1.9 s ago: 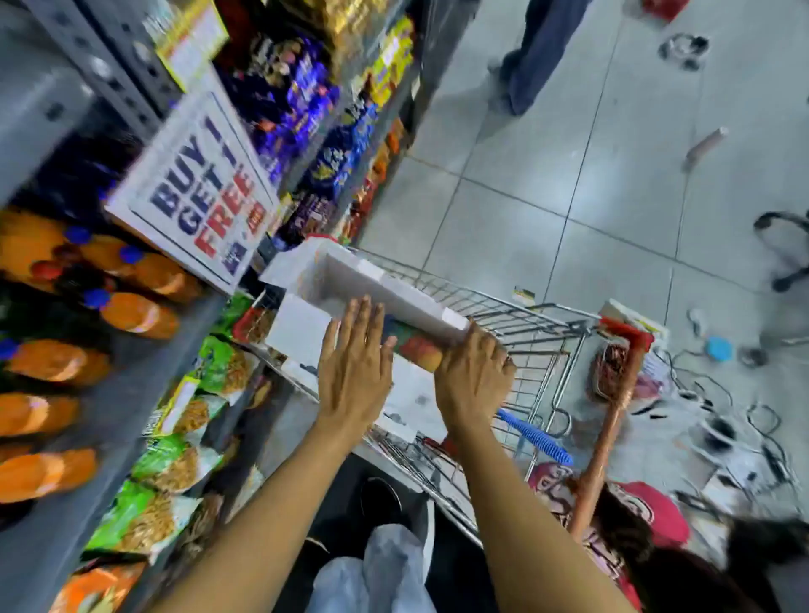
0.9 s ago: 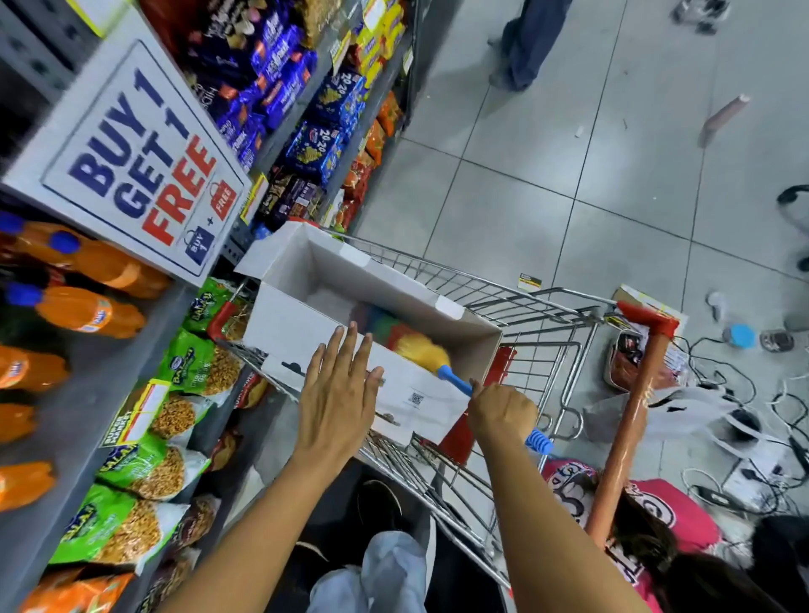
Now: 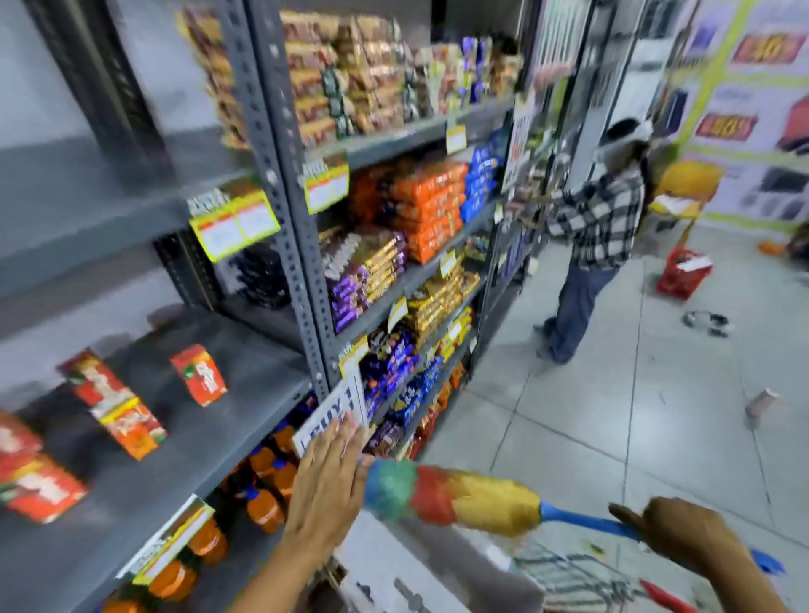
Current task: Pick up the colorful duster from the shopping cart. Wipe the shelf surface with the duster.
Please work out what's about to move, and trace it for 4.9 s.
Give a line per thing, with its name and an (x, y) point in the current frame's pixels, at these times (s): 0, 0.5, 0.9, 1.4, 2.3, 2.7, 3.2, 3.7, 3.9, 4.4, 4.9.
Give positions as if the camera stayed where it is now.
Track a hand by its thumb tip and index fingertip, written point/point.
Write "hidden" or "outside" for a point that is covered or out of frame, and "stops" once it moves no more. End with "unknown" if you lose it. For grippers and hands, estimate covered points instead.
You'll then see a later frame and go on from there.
rainbow duster with blue handle: (493, 503) (462, 306) (184, 160) outside outside outside outside outside outside (23, 219) outside
left hand: (366, 446)/(358, 441) (316, 305)/(304, 245) outside unknown
right hand: (608, 505)/(663, 546) (619, 376)/(655, 432) (415, 241)/(441, 306) outside/(106, 306) outside outside (101, 214)/(63, 204) outside outside (170, 216)/(140, 205) outside

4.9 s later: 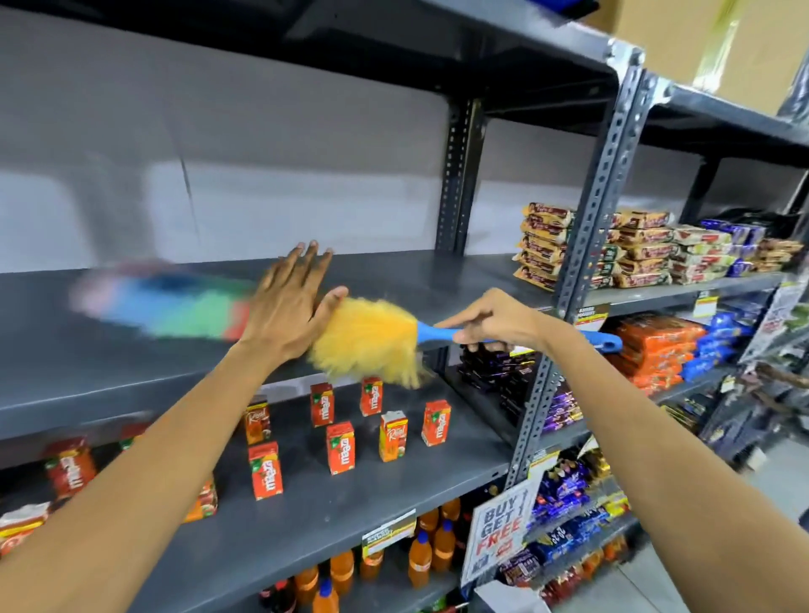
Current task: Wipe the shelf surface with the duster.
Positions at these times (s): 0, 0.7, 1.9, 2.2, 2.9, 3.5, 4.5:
rainbow duster with blue handle: (364, 337) outside (357, 320) (505, 296) (527, 290) (122, 333) outside
left hand: (341, 287)/(326, 246) (25, 297)/(2, 261) (342, 287)/(332, 257) (376, 301)/(367, 265) (378, 305)/(367, 267) (227, 258)/(214, 219) outside
right hand: (457, 337)/(438, 325) (107, 334)/(77, 323) (416, 320)/(407, 311) (555, 312)/(562, 312) (574, 311)/(586, 313) (273, 316)/(267, 310) (82, 290)/(78, 285)

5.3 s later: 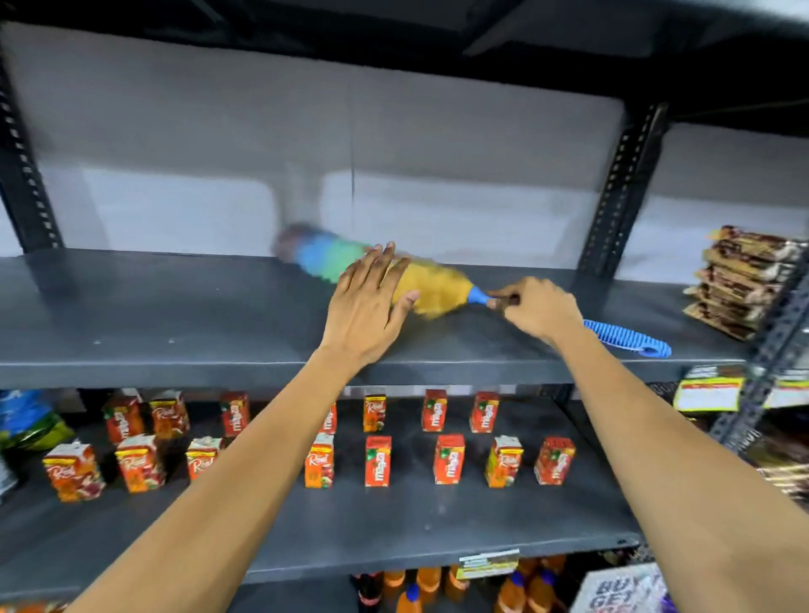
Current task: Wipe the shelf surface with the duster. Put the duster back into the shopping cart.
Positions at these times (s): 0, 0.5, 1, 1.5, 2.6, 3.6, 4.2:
rainbow duster with blue handle: (434, 287) (549, 304) (569, 304) (424, 319) outside outside outside
left hand: (411, 289)/(402, 255) (486, 306)/(478, 270) (522, 315)/(513, 280) (520, 300)/(513, 267) outside/(703, 591) outside outside
right hand: (489, 298)/(485, 289) (621, 320)/(614, 316) (634, 327)/(627, 321) (549, 340)/(586, 377) outside outside outside

